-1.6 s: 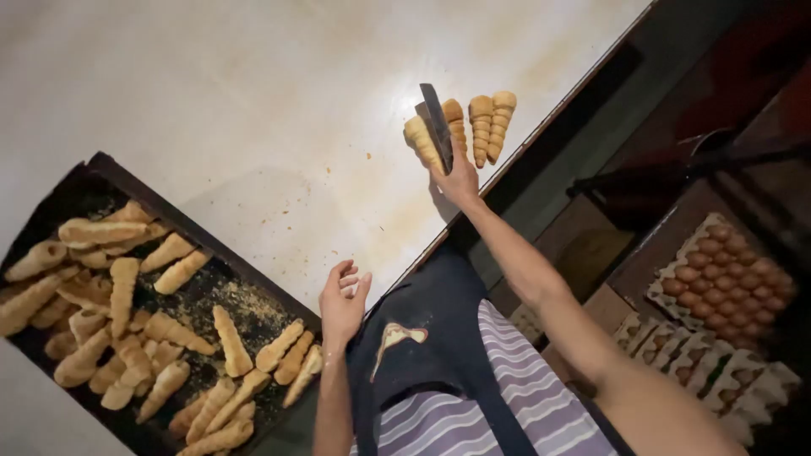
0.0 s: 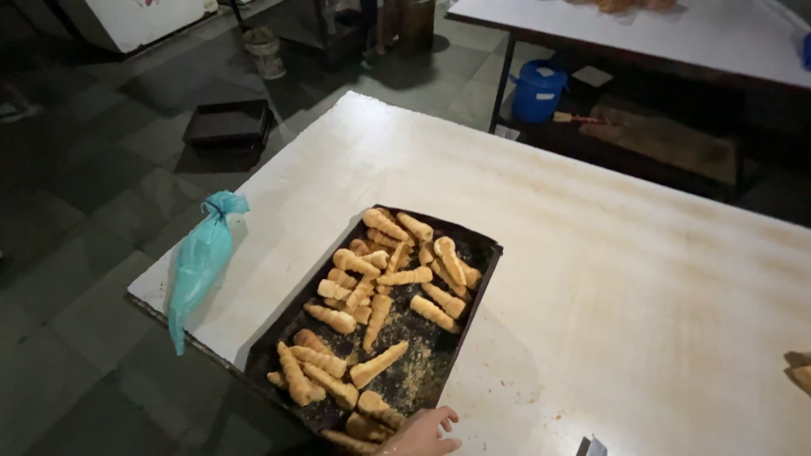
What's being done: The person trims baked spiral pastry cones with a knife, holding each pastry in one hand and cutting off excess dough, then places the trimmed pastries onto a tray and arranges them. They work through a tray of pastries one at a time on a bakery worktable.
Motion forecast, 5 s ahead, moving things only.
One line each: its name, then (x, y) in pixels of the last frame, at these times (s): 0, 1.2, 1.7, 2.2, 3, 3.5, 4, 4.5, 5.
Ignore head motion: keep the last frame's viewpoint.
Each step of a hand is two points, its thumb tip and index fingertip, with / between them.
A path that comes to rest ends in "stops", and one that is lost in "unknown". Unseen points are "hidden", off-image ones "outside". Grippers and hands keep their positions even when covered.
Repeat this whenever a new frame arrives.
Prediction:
long serrated knife: hidden hidden hidden outside outside outside outside outside (515, 455)
left hand: (456, 444)/(452, 426) (459, 418)/(461, 412) (471, 432)/(470, 413) outside/(455, 447) outside outside outside outside outside/(382, 439)

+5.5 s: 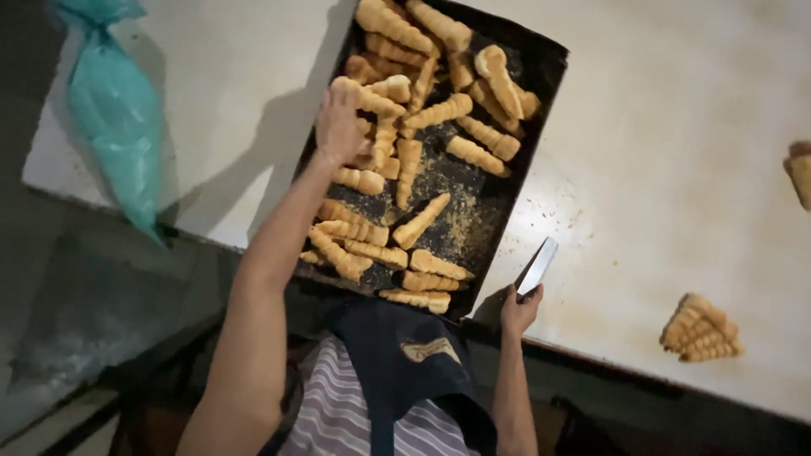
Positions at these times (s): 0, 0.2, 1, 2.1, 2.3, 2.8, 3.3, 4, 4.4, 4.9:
spiral pastry cone: (365, 99) (382, 96) (401, 84) (450, 199) (465, 207) (462, 218) stops
spiral pastry cone: (499, 80) (499, 80) (499, 80) (499, 80) (499, 80) (499, 80) (513, 65) (418, 159) (369, 187) (376, 208)
left hand: (363, 128)/(356, 95) (363, 114)/(362, 81) (387, 76)/(382, 65) (467, 208)/(441, 193) (495, 205)/(465, 185) (493, 136)/(476, 114) (530, 77)/(481, 43) (415, 138)/(431, 145) (342, 150)/(388, 160) (365, 190)/(386, 166)

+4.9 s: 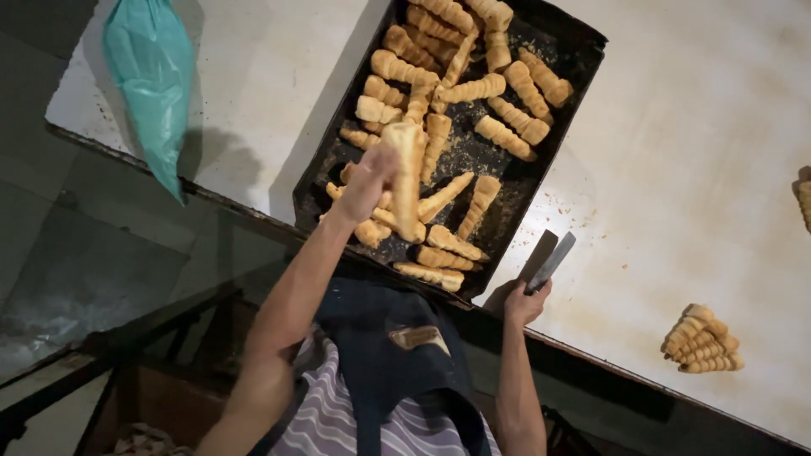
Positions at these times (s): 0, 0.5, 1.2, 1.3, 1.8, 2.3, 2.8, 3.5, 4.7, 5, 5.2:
long serrated knife: (550, 263) (552, 261) (556, 257) (559, 249) (450, 226) (418, 212) (430, 224) (584, 307) (571, 288) (563, 288) (565, 292)
spiral pastry cone: (404, 175) (498, 252) (485, 188) (465, 167) (467, 199) (460, 211) (451, 232) (617, 332) (701, 296) stops
spiral pastry cone: (546, 77) (546, 77) (546, 77) (546, 77) (546, 77) (546, 77) (546, 77) (546, 77) (546, 77) (546, 77) (590, 43)
left hand: (397, 153)/(418, 136) (542, 272)/(544, 205) (482, 224)/(475, 141) (456, 211)/(440, 138) (442, 231)/(434, 186) (427, 248)/(415, 207) (409, 269)/(396, 232) (524, 325)/(522, 282) (512, 233)/(511, 214) (547, 118)/(567, 91) (565, 98)/(594, 68)
right hand: (522, 279)/(552, 276) (522, 269)/(544, 266) (529, 270)/(558, 267) (532, 265)/(560, 264) (453, 272)/(460, 249) (423, 267)/(434, 236) (435, 262)/(446, 234) (547, 324)/(583, 318) (541, 303)/(574, 297) (532, 300)/(565, 297) (532, 301)/(565, 301)

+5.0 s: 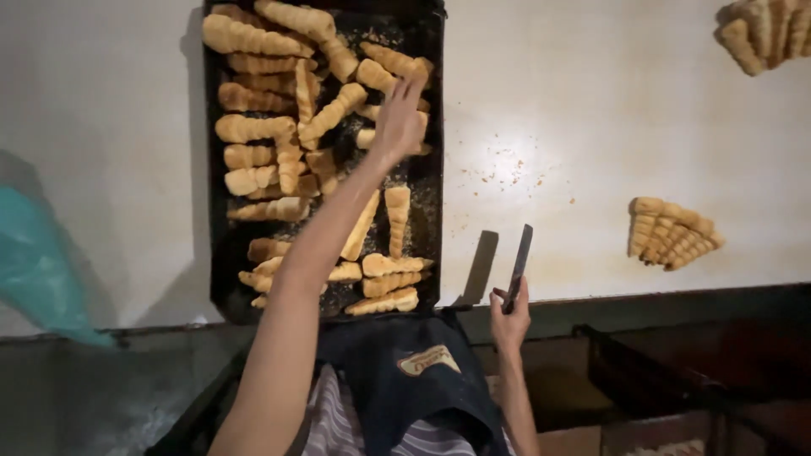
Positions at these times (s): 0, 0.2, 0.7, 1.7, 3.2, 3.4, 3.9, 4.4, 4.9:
long serrated knife: (518, 267) (521, 271) (520, 261) (362, 278) (500, 265) (532, 266) (526, 256) (624, 236) (534, 252)
spiral pastry cone: (398, 62) (405, 49) (364, 119) (363, 283) (437, 309) (460, 316) (467, 241) (586, 221) (609, 224)
left hand: (417, 117)/(421, 80) (428, 82)/(440, 35) (354, 140)/(340, 97) (359, 340)/(346, 302) (460, 379)/(445, 342) (486, 393)/(480, 360) (475, 347)/(445, 288) (431, 323)/(418, 293) (419, 298)/(407, 273)
right hand: (494, 294)/(524, 276) (494, 294)/(526, 279) (496, 289)/(525, 269) (383, 333)/(385, 293) (429, 342)/(490, 290) (456, 332)/(514, 292) (480, 293)/(529, 266) (584, 257)/(606, 256) (506, 280)/(542, 262)

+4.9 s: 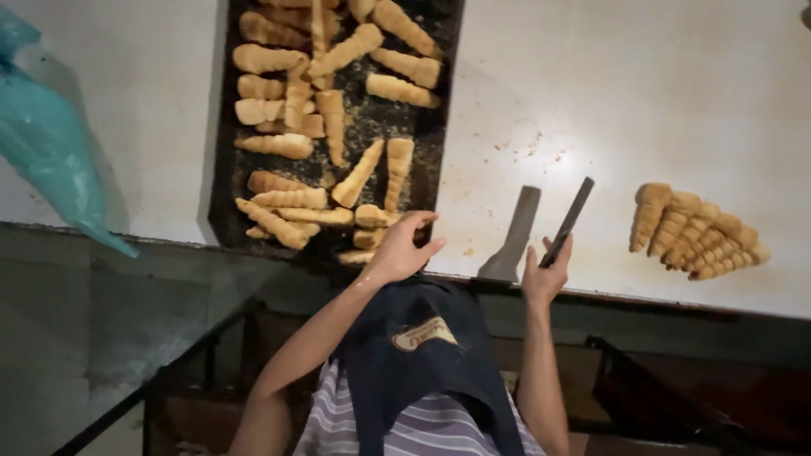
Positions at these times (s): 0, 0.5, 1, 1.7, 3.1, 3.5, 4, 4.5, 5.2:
long serrated knife: (568, 222) (519, 224) (476, 199) (470, 185) (443, 229) (475, 244) (480, 248) (482, 253) (475, 235)
spiral pastry cone: (398, 171) (398, 171) (398, 171) (398, 171) (398, 171) (398, 171) (398, 171) (384, 180) (382, 186)
spiral pastry cone: (269, 58) (269, 58) (267, 40) (277, 139) (381, 262) (341, 251) (420, 205) stops
left hand: (443, 238)/(434, 214) (266, 107)/(255, 77) (275, 57)/(264, 24) (268, 128)/(311, 121) (399, 278)/(378, 242) (370, 241)/(349, 226) (444, 206)/(415, 190) (413, 191)/(399, 174) (410, 192)/(389, 158)
right hand: (533, 248)/(575, 234) (483, 246)/(522, 232) (442, 226)/(481, 211) (447, 222)/(475, 199) (414, 275)/(447, 228) (448, 281)/(471, 255) (449, 284)/(474, 261) (453, 285)/(476, 263) (446, 274)/(475, 251)

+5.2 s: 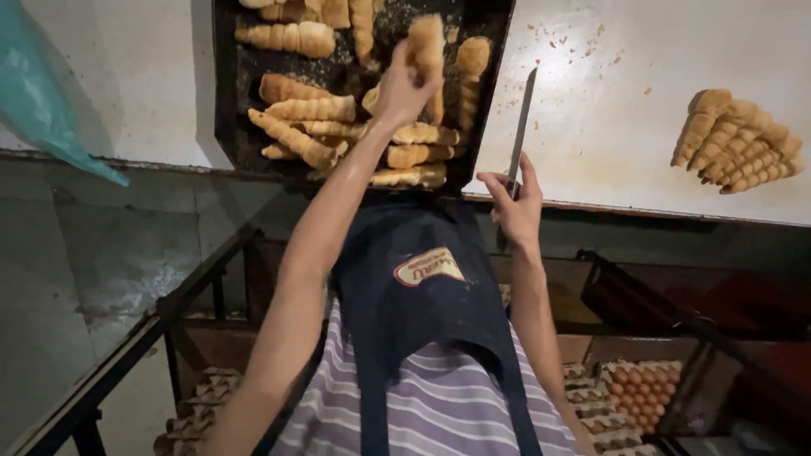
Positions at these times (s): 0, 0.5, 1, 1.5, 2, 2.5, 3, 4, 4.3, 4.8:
long serrated knife: (521, 130) (529, 146) (505, 128) (544, 119) (556, 117) (520, 108) (544, 138) (521, 128) (521, 128) (468, 107)
spiral pastry cone: (422, 134) (417, 135) (434, 163) (440, 174) (437, 187) (422, 157) (411, 108) stops
spiral pastry cone: (335, 129) (335, 129) (335, 129) (335, 129) (335, 129) (335, 129) (349, 143) (339, 140) (342, 143) (412, 161)
left hand: (436, 85)/(408, 41) (394, 143)/(396, 124) (394, 134)/(405, 154) (404, 197)/(404, 162) (391, 178)/(396, 191) (388, 143)/(388, 165) (356, 135)/(340, 127) (338, 134)/(312, 125) (350, 142)/(335, 132) (382, 192)/(362, 176)
right hand: (489, 178)/(518, 150) (495, 189)/(519, 162) (489, 176)/(498, 152) (491, 186)/(521, 146) (495, 194)/(526, 155) (483, 169)/(520, 129) (501, 179)/(538, 153) (483, 175)/(518, 146) (480, 176)/(517, 146) (438, 169)/(462, 128)

